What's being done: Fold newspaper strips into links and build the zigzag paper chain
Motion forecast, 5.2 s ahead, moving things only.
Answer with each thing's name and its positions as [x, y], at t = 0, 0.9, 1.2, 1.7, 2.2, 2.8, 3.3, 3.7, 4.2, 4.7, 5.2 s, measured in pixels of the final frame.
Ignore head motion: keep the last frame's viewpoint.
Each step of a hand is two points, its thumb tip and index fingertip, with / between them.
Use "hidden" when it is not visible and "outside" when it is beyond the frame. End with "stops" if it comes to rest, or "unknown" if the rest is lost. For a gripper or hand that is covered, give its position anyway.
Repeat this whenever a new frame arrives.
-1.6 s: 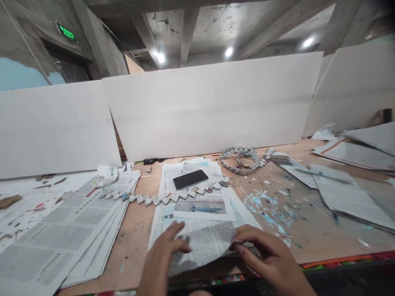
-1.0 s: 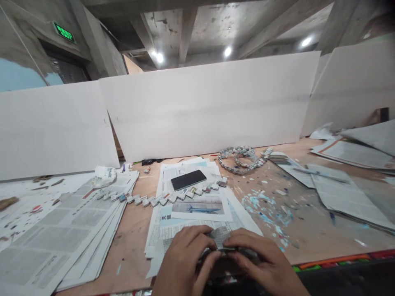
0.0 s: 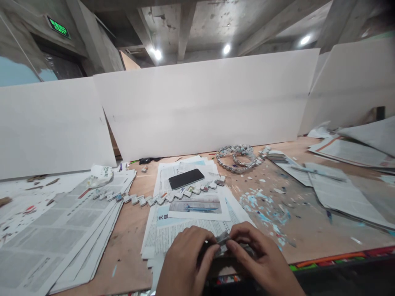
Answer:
folded newspaper strip: [221, 241] [224, 245] [217, 246] [208, 246] [207, 237] [199, 232] [214, 236] [194, 251] [193, 245] [196, 218] [197, 220]
left hand: [210, 246]/[215, 251] [214, 246]/[219, 249] [209, 250]/[212, 249] [191, 251]/[189, 253] [175, 241]/[169, 244] [174, 248]/[175, 232] [212, 241]/[225, 239] [201, 230]/[207, 243] [195, 231]/[200, 239] [185, 227]/[190, 225] [185, 236]/[190, 224]
right hand: [227, 240]/[227, 241] [230, 239]/[226, 246] [234, 231]/[231, 235] [237, 224]/[235, 228] [241, 221]/[240, 222] [232, 220]/[231, 223] [225, 228]/[221, 235] [206, 198]/[206, 204] [199, 198]/[201, 204] [207, 183]/[208, 188] [209, 182]/[209, 186]

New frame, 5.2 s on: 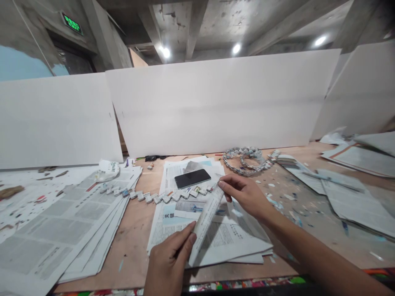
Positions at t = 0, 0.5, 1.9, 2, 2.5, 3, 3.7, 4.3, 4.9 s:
folded newspaper strip: [206, 220] [202, 224] [200, 233] [201, 232] [207, 229] [210, 227] [210, 228] [199, 236] [191, 239]
left hand: [194, 236]/[198, 225] [187, 235]/[191, 245] [179, 234]/[181, 241] [177, 235]/[183, 235] [186, 246]/[210, 232] [191, 256]/[212, 235] [189, 259]/[210, 237] [144, 283]/[183, 257] [156, 280]/[186, 264]
right hand: [219, 183]/[218, 187] [216, 194]/[216, 200] [225, 216]/[224, 222] [225, 215]/[223, 218] [223, 215]/[224, 221] [221, 217]/[223, 220] [227, 218]/[225, 216] [229, 218]/[226, 217] [205, 233]/[210, 227]

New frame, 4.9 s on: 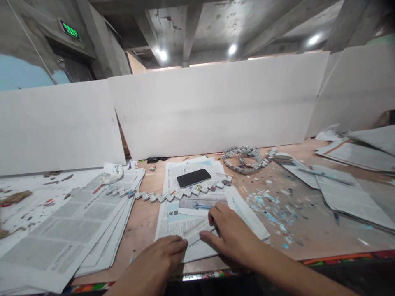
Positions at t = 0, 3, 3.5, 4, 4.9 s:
folded newspaper strip: [195, 234] [202, 229] [202, 229] [202, 229] [204, 231]
right hand: [208, 228]/[212, 222] [230, 214]/[237, 217] [230, 214]/[237, 217] [231, 215]/[236, 215] [210, 227]/[209, 232]

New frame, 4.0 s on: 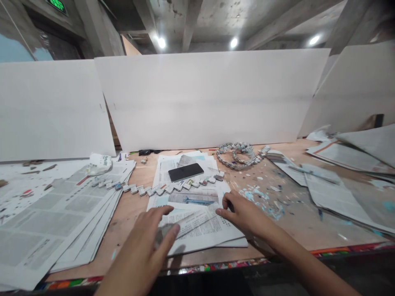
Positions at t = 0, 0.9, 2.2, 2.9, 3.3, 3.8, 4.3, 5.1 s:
folded newspaper strip: [190, 223] [192, 226] [193, 225] [194, 230] [196, 232] [187, 254] [182, 252] [195, 237]
left hand: [172, 230]/[169, 215] [186, 226]/[187, 239] [167, 225]/[166, 231] [167, 231]/[166, 236] [160, 237]/[166, 231] [218, 228]/[223, 253] [214, 233]/[210, 247] [213, 227]/[207, 241]
right hand: [220, 210]/[226, 210] [198, 222]/[197, 227] [220, 211]/[218, 220] [225, 220]/[221, 221] [233, 218]/[227, 221] [223, 232]/[213, 240] [218, 216]/[209, 217] [204, 224]/[210, 233]

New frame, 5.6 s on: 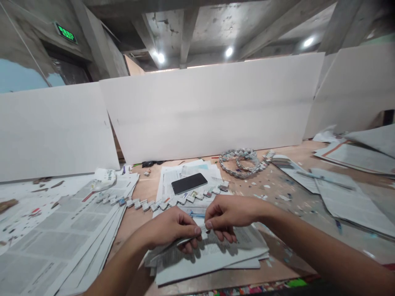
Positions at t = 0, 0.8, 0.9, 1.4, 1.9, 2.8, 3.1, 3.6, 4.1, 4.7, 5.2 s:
folded newspaper strip: [199, 234] [201, 220] [201, 217] [202, 209] [200, 210] [206, 214] [202, 219] [202, 217] [198, 220] [198, 214] [198, 197]
left hand: [209, 230]/[200, 245] [205, 218]/[197, 233] [201, 215]/[193, 229] [194, 210]/[191, 221] [191, 213]/[189, 224] [198, 217]/[193, 236] [198, 220]/[194, 240] [199, 218]/[195, 237] [197, 221]/[195, 239] [193, 216]/[188, 233] [178, 201]/[173, 217]
right hand: [204, 230]/[218, 234] [203, 221]/[212, 227] [205, 215]/[214, 224] [213, 206]/[223, 215] [214, 207]/[225, 216] [225, 208]/[234, 217] [213, 198]/[211, 199] [213, 213]/[221, 223] [204, 217]/[206, 223] [207, 212]/[216, 220] [222, 187]/[232, 194]

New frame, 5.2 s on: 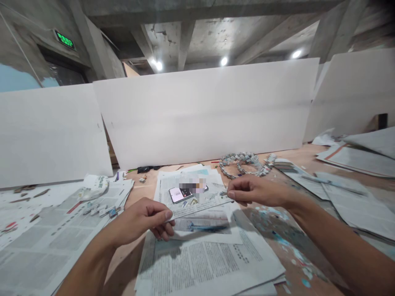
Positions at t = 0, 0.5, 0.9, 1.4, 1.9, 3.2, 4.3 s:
folded newspaper strip: [199, 207] [194, 224] [191, 251] [196, 235] [202, 229] [200, 219] [197, 209]
left hand: [176, 212]/[170, 232] [181, 203]/[184, 204] [200, 230]/[201, 239] [202, 219]/[197, 227] [203, 214]/[196, 214] [193, 206]/[188, 201] [193, 206]/[191, 207]
right hand: [226, 195]/[238, 203] [225, 207]/[238, 216] [218, 212]/[224, 221] [206, 197]/[206, 196] [197, 218]/[201, 216] [200, 216]/[199, 222] [200, 211]/[197, 209]

